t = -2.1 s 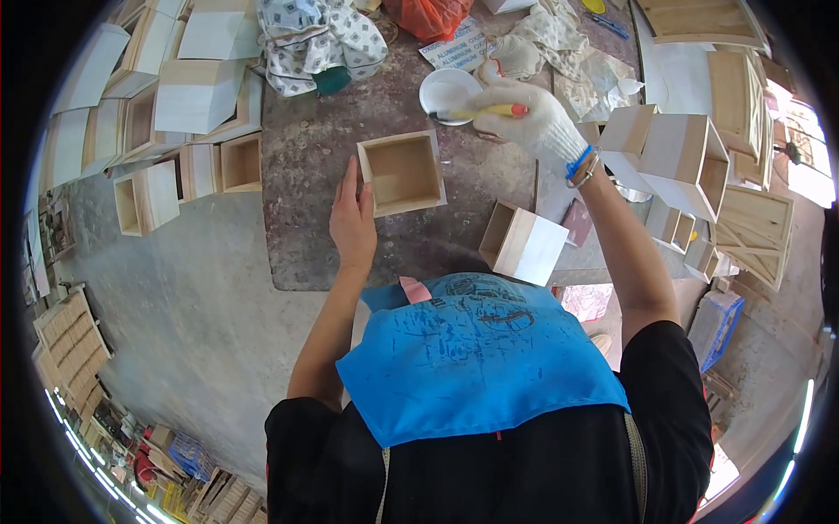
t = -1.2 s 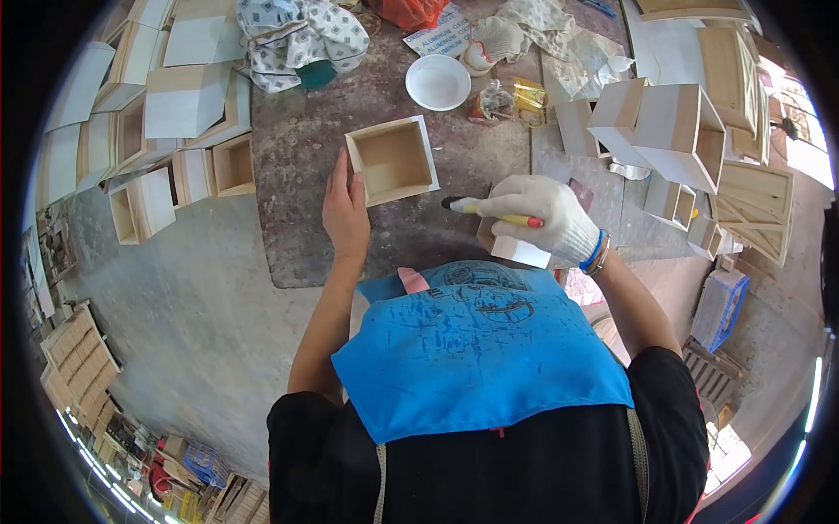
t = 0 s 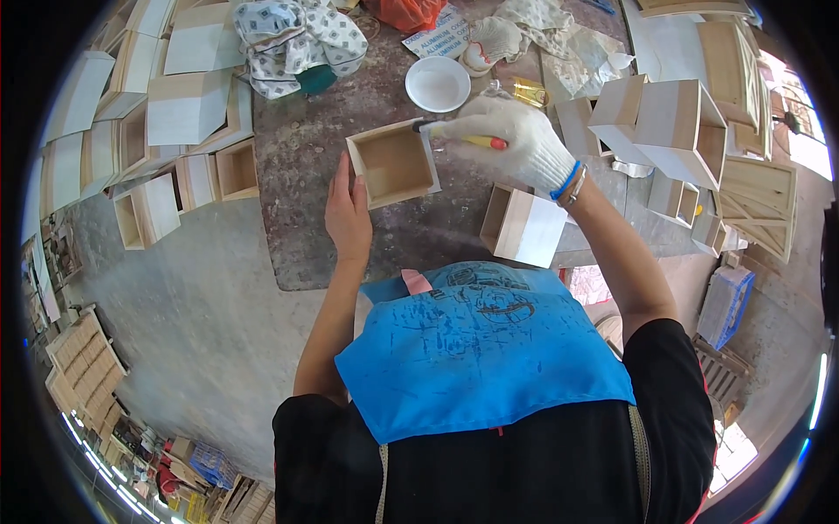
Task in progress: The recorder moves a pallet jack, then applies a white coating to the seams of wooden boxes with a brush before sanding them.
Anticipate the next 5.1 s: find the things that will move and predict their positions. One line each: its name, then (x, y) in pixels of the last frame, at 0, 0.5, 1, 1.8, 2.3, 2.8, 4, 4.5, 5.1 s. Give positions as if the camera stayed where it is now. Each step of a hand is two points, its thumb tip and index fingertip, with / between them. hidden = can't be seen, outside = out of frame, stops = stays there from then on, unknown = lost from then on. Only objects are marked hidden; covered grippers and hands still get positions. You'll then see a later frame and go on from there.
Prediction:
yellow-handled paintbrush: (461, 135) (500, 211) (545, 188) (503, 142) (552, 151) (505, 151) (512, 148) (487, 181) (552, 127)
white and wood open box: (394, 163) (394, 162) (408, 121) (435, 81) (429, 67) (422, 87) (408, 96) (402, 98) (382, 123)
right hand: (466, 147)/(443, 131) (511, 224)/(493, 208) (548, 191)/(541, 171) (484, 139)/(489, 128) (536, 151)/(530, 141) (492, 182)/(486, 162) (496, 165)/(490, 141) (482, 198)/(472, 182) (543, 147)/(538, 125)

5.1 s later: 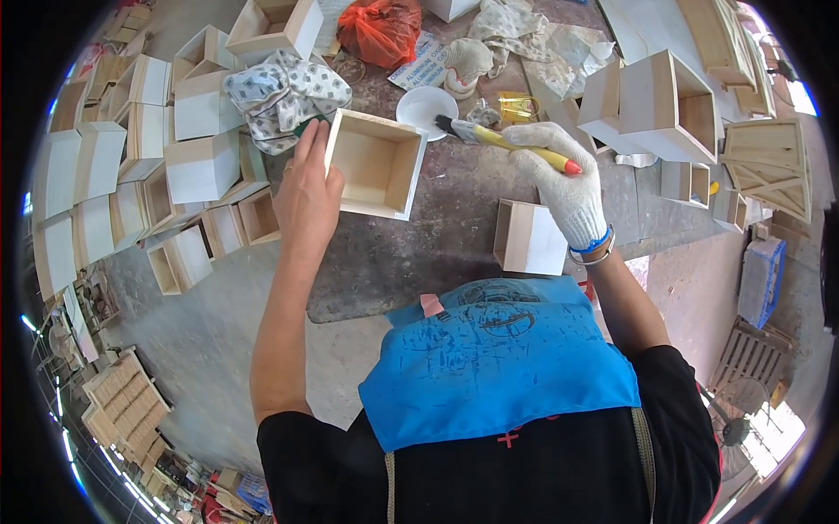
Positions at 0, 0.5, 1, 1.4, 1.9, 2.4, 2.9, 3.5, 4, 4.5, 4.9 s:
yellow-handled paintbrush: (506, 143) (475, 175) (520, 162) (526, 111) (497, 107) (495, 121) stops
white and wood open box: (374, 164) (371, 162) (370, 175) (382, 191) (384, 189) (384, 190) (385, 184) (421, 213) (450, 234) (457, 231) (458, 231)
white and wood open box: (530, 238) (530, 238) (530, 238) (530, 238) (530, 238) (530, 238) (530, 238) (530, 238) (530, 238) (575, 266) (560, 259)
left hand: (326, 166)/(319, 125) (330, 166)/(320, 126) (338, 191)/(323, 160) (362, 207)/(352, 199) (367, 205)/(347, 189) (372, 208)/(340, 192) (399, 226)/(391, 205) (400, 233)/(397, 223) (426, 237)/(427, 228) (437, 231)/(437, 221) (436, 233)/(439, 225)
right hand: (520, 160)/(511, 139) (489, 195)/(482, 171) (520, 192)/(515, 170) (555, 108)/(538, 105) (515, 98)/(503, 100) (522, 127)/(524, 128) (590, 208)/(585, 199) (575, 247)/(570, 236) (572, 247)/(571, 234) (563, 245)/(563, 232) (561, 248)/(556, 242)

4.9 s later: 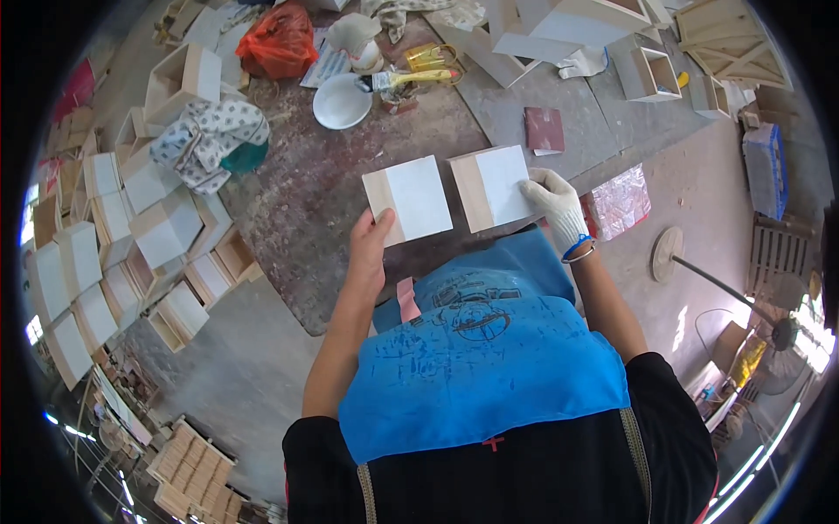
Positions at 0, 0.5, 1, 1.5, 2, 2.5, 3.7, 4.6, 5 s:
white and wood open box: (408, 200) (401, 214) (414, 210) (413, 209) (422, 210) stops
white and wood open box: (492, 187) (483, 184) (478, 183) (476, 180) (487, 177) stops
white and wood open box: (583, 17) (583, 17) (583, 17) (583, 17) (583, 17) (388, 76) (343, 245) (344, 238) (353, 239)
left hand: (390, 211)/(394, 202) (391, 225)/(394, 214) (402, 223)/(403, 211) (400, 222)/(401, 212) (378, 227)/(380, 219) (339, 261)/(246, 223) (334, 264)/(326, 250) (336, 250)/(332, 238) (332, 249)/(316, 236)
right hand: (529, 184)/(524, 180) (523, 171)/(520, 173) (512, 172)/(511, 174) (508, 167)/(506, 168) (599, 93)/(627, 63) (452, 138)/(423, 132) (558, 165)/(557, 153) (559, 153)/(552, 142) (552, 158)/(547, 147)

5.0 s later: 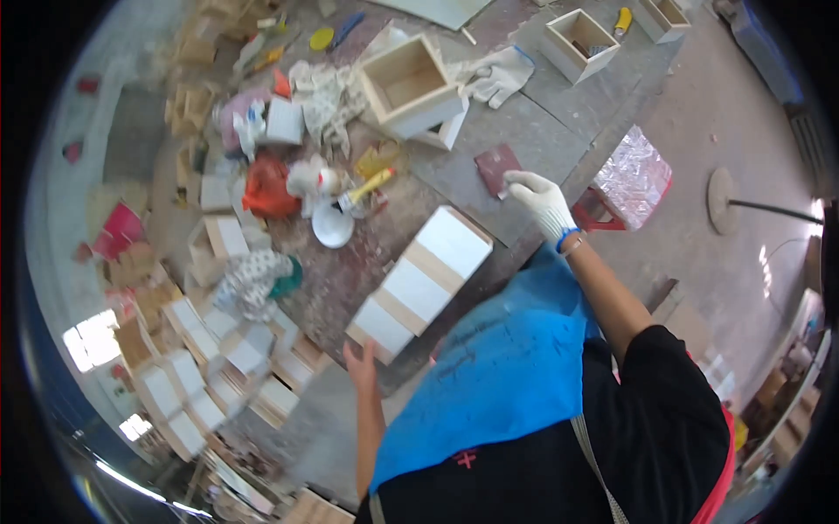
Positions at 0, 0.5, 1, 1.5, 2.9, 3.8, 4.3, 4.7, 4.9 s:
white and wood open box: (410, 85) (403, 89) (309, 316) (345, 385) (372, 364) stops
dark red sandpaper sheet: (498, 170) (498, 170) (495, 171) (511, 171) (436, 379) (401, 372) (412, 368) (412, 371) (422, 348)
left hand: (368, 341)/(357, 332) (413, 120)/(403, 89) (299, 334)/(286, 323) (330, 395)/(327, 384) (331, 353)/(335, 336) (373, 339)/(376, 319) (373, 338)/(376, 319) (369, 329)/(365, 300) (382, 306)/(378, 271)
right hand: (511, 197)/(505, 187) (546, 210)/(539, 199) (498, 179)/(507, 147) (513, 172)/(515, 163) (440, 385)/(446, 367) (406, 376)/(411, 359) (415, 371)/(423, 354) (416, 375)/(423, 355) (425, 353)/(436, 335)

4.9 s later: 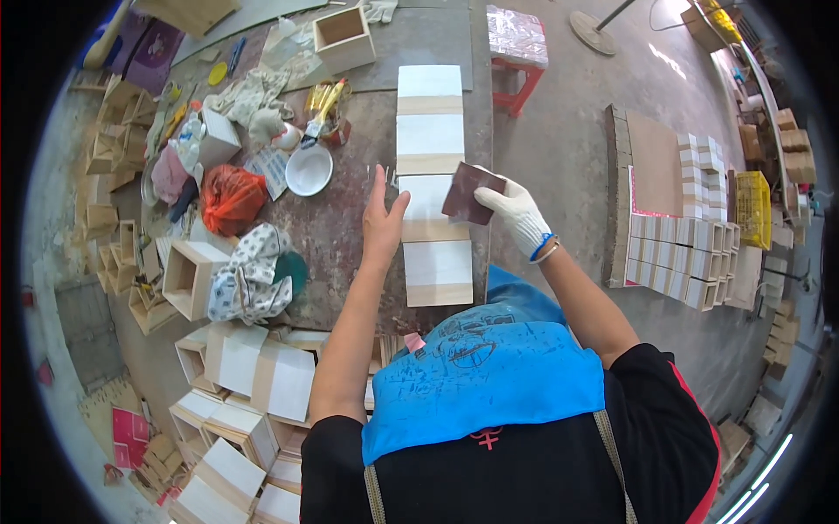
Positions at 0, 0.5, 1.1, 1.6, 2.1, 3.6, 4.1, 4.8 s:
dark red sandpaper sheet: (473, 194) (467, 189) (458, 129) (510, 167) (467, 206) (475, 232) (485, 263) (492, 260)
left hand: (405, 197)/(379, 168) (408, 191)/(387, 160) (402, 121)/(391, 111) (386, 167)/(372, 145) (409, 198)/(386, 173) (408, 236)/(389, 215) (406, 261)/(383, 244) (404, 244)/(377, 214)
right hand: (480, 193)/(475, 181) (472, 185)/(467, 172) (460, 124)/(455, 118) (517, 159)/(504, 148) (475, 195)/(469, 174) (481, 224)/(470, 215) (490, 258)/(477, 248) (495, 252)/(481, 232)

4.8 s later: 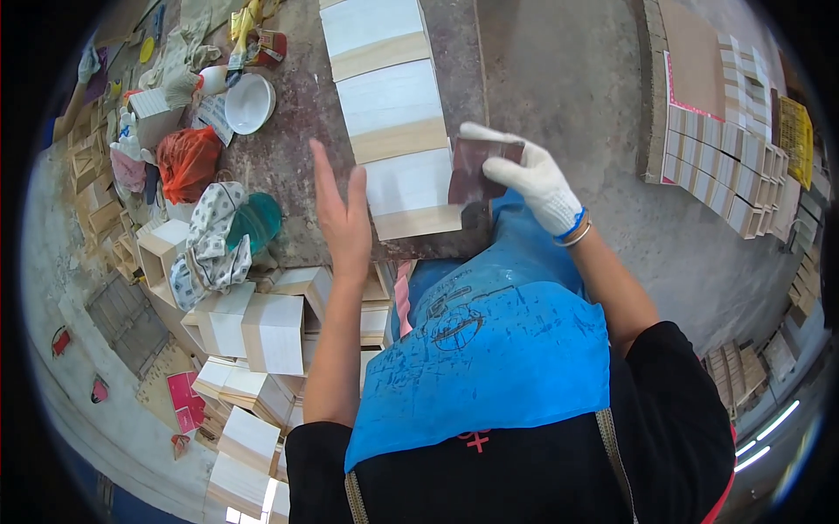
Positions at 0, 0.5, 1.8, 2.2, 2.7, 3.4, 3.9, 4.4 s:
dark red sandpaper sheet: (484, 170) (453, 125) (470, 205) (422, 111) (422, 108) (425, 180) (471, 112) (412, 84)
right hand: (485, 162)/(466, 132) (460, 120)/(443, 89) (472, 187)/(463, 176) (428, 114)/(434, 103) (427, 96)/(430, 89) (423, 153)/(421, 140) (473, 93)/(468, 95) (410, 65)/(414, 66)

